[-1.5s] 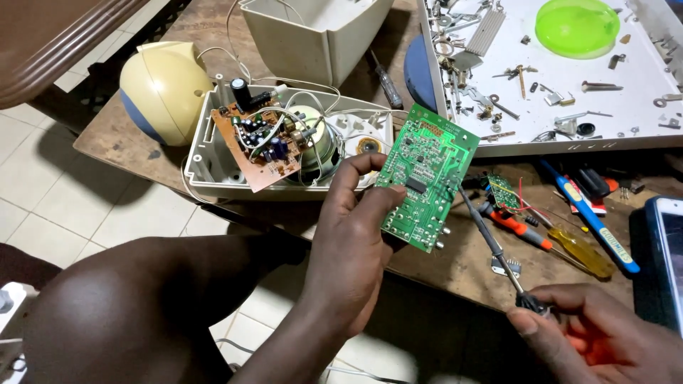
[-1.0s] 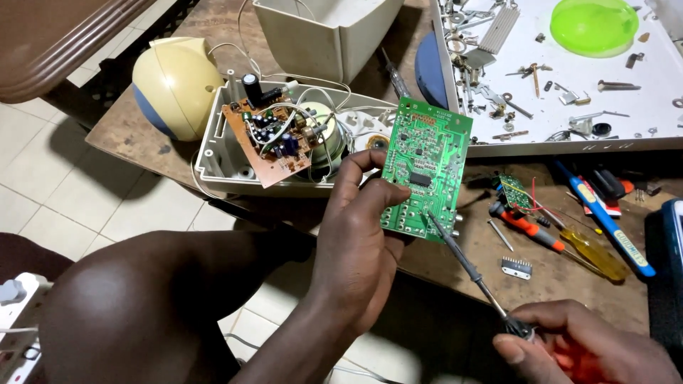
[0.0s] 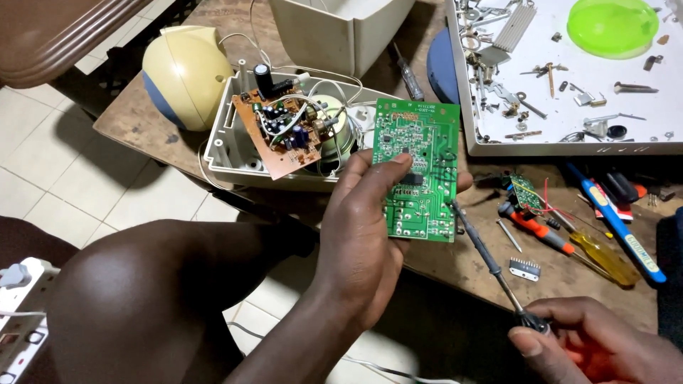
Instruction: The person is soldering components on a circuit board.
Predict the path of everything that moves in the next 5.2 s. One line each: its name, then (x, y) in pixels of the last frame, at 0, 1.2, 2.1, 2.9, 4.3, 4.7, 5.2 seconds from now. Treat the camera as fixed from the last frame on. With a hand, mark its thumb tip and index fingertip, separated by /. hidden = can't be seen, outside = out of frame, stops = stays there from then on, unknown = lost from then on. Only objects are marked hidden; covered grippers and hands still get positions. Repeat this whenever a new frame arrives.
green circuit board: (416, 171) (414, 166) (419, 163) (445, 177) (404, 148) (408, 148) (411, 148)
left hand: (398, 165)/(408, 152) (388, 156)/(407, 147) (395, 157)/(416, 144) (429, 183)/(440, 179) (399, 189)/(397, 133) (400, 190)/(401, 132) (402, 190)/(402, 129)
right hand: (526, 338)/(535, 321) (527, 342)/(529, 326) (537, 348)/(517, 306) (554, 302)/(539, 335) (536, 336)/(549, 323) (535, 334)/(547, 317) (535, 339)/(556, 318)

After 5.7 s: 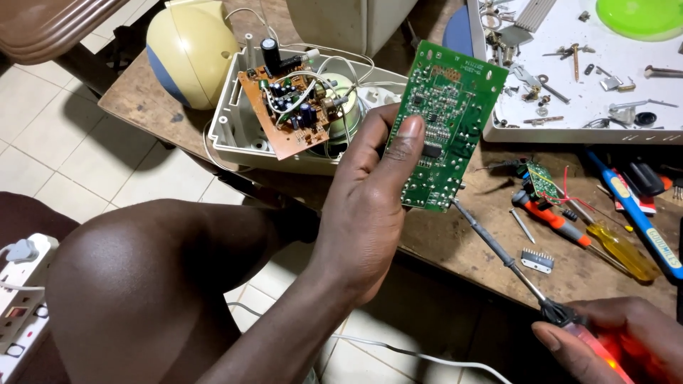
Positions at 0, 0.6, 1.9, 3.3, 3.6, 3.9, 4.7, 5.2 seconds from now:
green circuit board: (445, 127) (450, 129) (423, 136) (456, 145) (457, 146) (444, 144) (449, 139) (469, 126)
soldering iron with orange handle: (545, 303) (547, 305) (544, 306) (538, 303) (530, 303) (524, 303) (530, 304) (530, 303)
left hand: (412, 132)/(436, 115) (419, 132)/(447, 121) (391, 129)/(419, 116) (409, 127)/(453, 100) (411, 131)/(450, 105) (404, 134)/(426, 88) (401, 122)/(448, 90) (463, 156)/(478, 126)
right hand: (545, 341)/(572, 317) (552, 362)/(548, 340) (544, 343)/(569, 321) (541, 339)/(555, 322) (535, 336)/(551, 325) (543, 357)/(544, 324) (561, 322)/(524, 325) (540, 326)/(538, 315)

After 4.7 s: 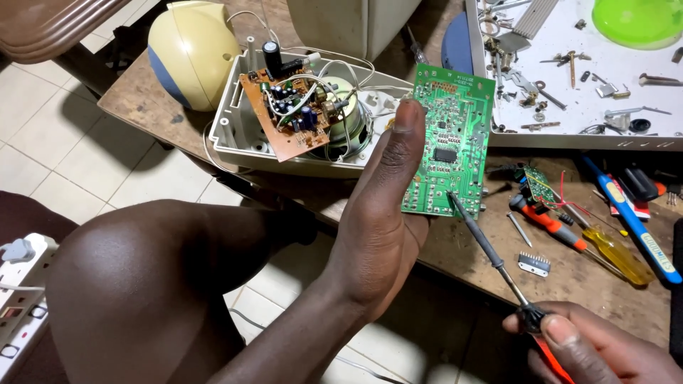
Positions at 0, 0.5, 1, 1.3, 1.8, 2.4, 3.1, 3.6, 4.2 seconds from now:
green circuit board: (448, 142) (468, 130) (464, 134) (464, 133) (468, 148) (460, 158) (565, 253) (571, 273) (538, 264)
soldering iron with orange handle: (526, 306) (525, 305) (527, 303) (532, 302) (534, 304) (535, 307) (673, 265) outside (637, 258)
left hand: (402, 125)/(447, 94) (463, 158)/(477, 129) (465, 165)/(472, 137) (461, 158)/(473, 134) (457, 164)/(473, 139) (436, 148)/(470, 144) (543, 277)/(549, 241) (557, 298)/(570, 261) (559, 287)/(549, 249)
right hand: (556, 324)/(520, 327) (535, 328)/(534, 317) (531, 333)/(521, 329) (528, 336)/(533, 322) (532, 338)/(548, 310) (548, 347)/(548, 310) (616, 299)/(593, 282) (631, 295)/(637, 270) (579, 303)/(581, 285)

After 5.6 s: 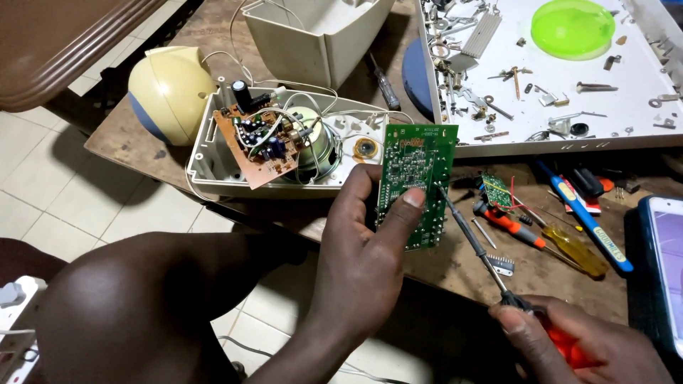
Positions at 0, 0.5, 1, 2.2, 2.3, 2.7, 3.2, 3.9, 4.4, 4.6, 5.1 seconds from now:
green circuit board: (416, 187) (423, 185) (426, 184) (419, 195) (415, 193) (411, 191) (413, 187) (430, 181) (415, 188) (410, 191) (408, 192)
left hand: (413, 198)/(417, 189) (423, 203)/(424, 194) (425, 209)/(427, 209) (416, 204)/(425, 185) (414, 200)/(423, 180) (406, 195)/(415, 174) (411, 196)/(420, 183) (423, 211)/(423, 183) (415, 205)/(420, 193) (412, 202)/(417, 193) (408, 201)/(415, 186)
right hand: (506, 321)/(503, 329) (519, 325)/(486, 338) (532, 322)/(492, 344) (520, 318)/(487, 330) (523, 317)/(490, 330) (527, 319)/(493, 332) (523, 324)/(492, 338) (510, 330)/(510, 319) (511, 325)/(510, 320) (509, 328)/(514, 319) (522, 316)/(525, 298)

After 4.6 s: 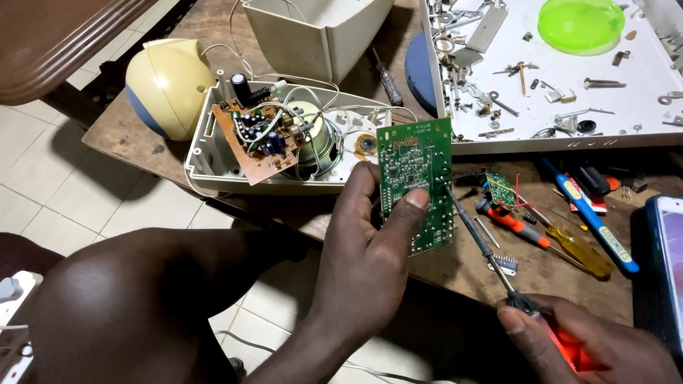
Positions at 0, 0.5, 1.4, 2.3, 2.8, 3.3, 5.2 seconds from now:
green circuit board: (415, 187) (413, 188) (420, 187) (435, 186) (436, 183) (435, 184) (419, 197)
left hand: (418, 198)/(422, 189) (413, 197)/(420, 182) (416, 198)/(422, 192) (424, 210)/(429, 202) (425, 213)/(432, 196) (427, 214)/(431, 199) (408, 195)/(420, 181)
right hand: (513, 326)/(518, 317) (526, 314)/(529, 296) (539, 323)/(522, 313) (537, 326)/(516, 319) (543, 337)/(521, 310) (548, 333)/(527, 311) unknown

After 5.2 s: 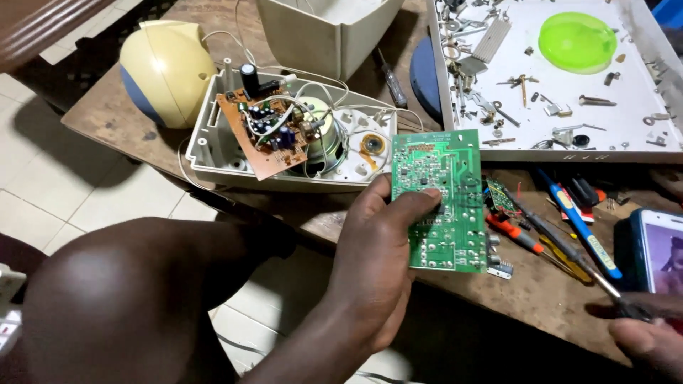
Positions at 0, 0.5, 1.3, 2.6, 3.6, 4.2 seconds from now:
green circuit board: (439, 202) (418, 191) (424, 192) (432, 194) (417, 198) (426, 196)
soldering iron with orange handle: hidden (537, 293) (525, 293) (514, 295) (528, 296) (525, 298)
left hand: (430, 199)/(440, 186) (417, 195)/(421, 179) (422, 204)/(418, 199) (426, 211)/(424, 208) (415, 204)/(419, 191) (422, 205)/(423, 200)

